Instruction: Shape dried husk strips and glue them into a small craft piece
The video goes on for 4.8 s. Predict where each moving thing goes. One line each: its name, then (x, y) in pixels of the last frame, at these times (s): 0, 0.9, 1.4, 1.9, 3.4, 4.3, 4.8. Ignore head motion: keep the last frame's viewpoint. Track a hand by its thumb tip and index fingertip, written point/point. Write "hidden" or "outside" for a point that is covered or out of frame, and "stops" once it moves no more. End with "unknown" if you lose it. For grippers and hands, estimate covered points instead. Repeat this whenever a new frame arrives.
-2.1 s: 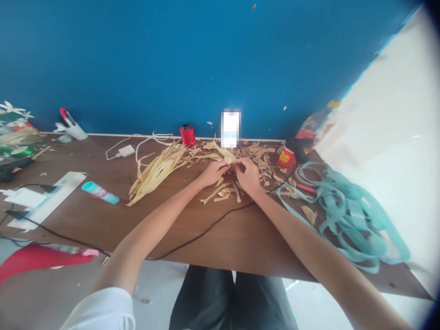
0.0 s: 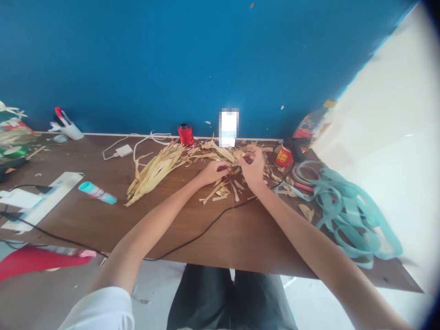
left hand: (230, 171)/(233, 170) (232, 170)/(232, 172) (224, 159)/(225, 161) (225, 159)/(226, 161) (228, 167)/(229, 169) (227, 168)/(229, 169) (227, 167)/(230, 166)
right hand: (240, 156)/(247, 147) (248, 150)/(255, 141) unknown

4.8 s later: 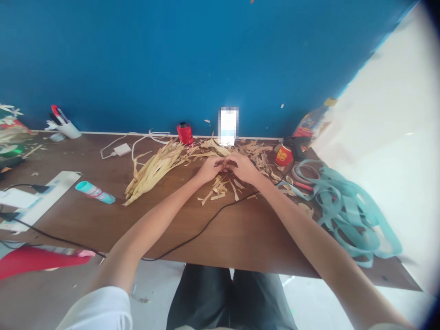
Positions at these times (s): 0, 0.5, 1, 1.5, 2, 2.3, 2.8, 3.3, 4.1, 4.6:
left hand: (227, 166)/(229, 165) (228, 167)/(230, 162) (225, 165)/(228, 160) (223, 161)/(225, 159) (220, 160)/(221, 161) (218, 160)/(219, 161) (225, 162)/(227, 162) (224, 162)/(226, 166) stops
right hand: (228, 165)/(225, 167) (231, 163)/(226, 165) (227, 166)/(226, 165) (228, 163)/(228, 152) (231, 165)/(229, 152) (234, 166)/(229, 154) (235, 163)/(230, 153) (239, 165)/(232, 153) (233, 162)/(233, 165) (234, 160)/(235, 167)

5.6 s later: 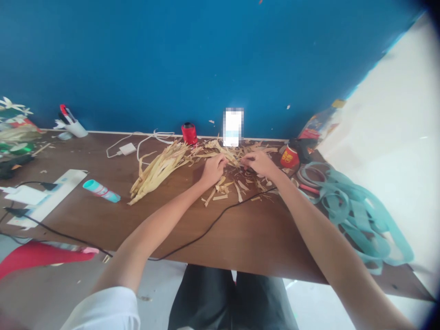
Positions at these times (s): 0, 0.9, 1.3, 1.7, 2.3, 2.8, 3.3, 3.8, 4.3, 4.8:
left hand: (227, 161)/(226, 166) (230, 162)/(229, 168) (229, 164)/(228, 169) (229, 164)/(228, 169) (229, 165)/(229, 169) (230, 160)/(230, 166) (208, 148)/(217, 157) (207, 144)/(218, 150) (217, 149)/(215, 147) (218, 151)/(214, 152)
right hand: (242, 160)/(246, 168) (237, 164)/(240, 171) (238, 165)/(241, 170) (237, 164)/(242, 172) (240, 168)/(241, 174) (235, 164)/(238, 171) (234, 159)/(237, 165) (233, 162)/(236, 168) (234, 166)/(236, 171) (235, 167)/(238, 173)

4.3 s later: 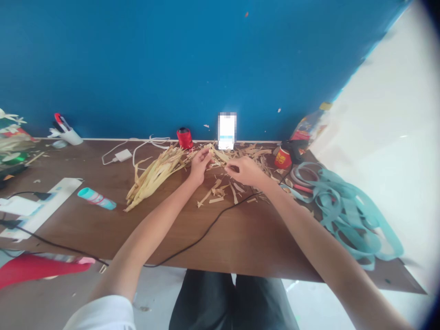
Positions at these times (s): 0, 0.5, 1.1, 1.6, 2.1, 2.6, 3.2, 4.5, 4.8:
left hand: (212, 153)/(209, 151) (213, 155)/(209, 156) (215, 156)/(211, 156) (217, 157)/(215, 160) (220, 161)/(216, 160) (220, 160)/(220, 158) (227, 162)/(229, 161) (217, 153)/(216, 154) (217, 153)/(216, 155)
right hand: (228, 169)/(231, 174) (229, 170)/(232, 175) (231, 166)/(232, 171) (229, 166)/(230, 172) (229, 165)/(230, 171) (230, 163)/(228, 167) (231, 159)/(229, 159) (223, 172)/(222, 175) (217, 175)/(219, 177)

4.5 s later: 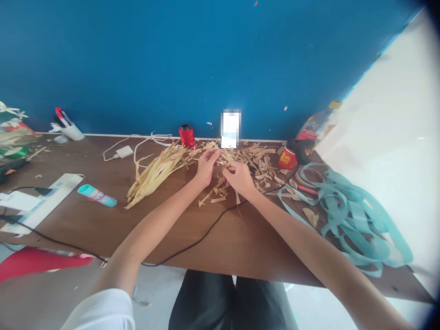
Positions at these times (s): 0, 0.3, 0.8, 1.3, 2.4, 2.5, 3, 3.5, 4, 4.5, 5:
left hand: (220, 152)/(219, 153) (220, 152)/(219, 154) (224, 156)/(222, 158) (225, 159)/(222, 157) (231, 159)/(229, 161) stops
right hand: (226, 171)/(225, 174) (220, 174)/(222, 176) (226, 164)/(227, 167) (231, 163)/(227, 162) (235, 151)/(231, 150) (237, 151)/(233, 147) (237, 152)/(237, 152) (234, 153)/(237, 160) (237, 154)/(237, 159) (235, 153)/(234, 156) (236, 154)/(234, 154)

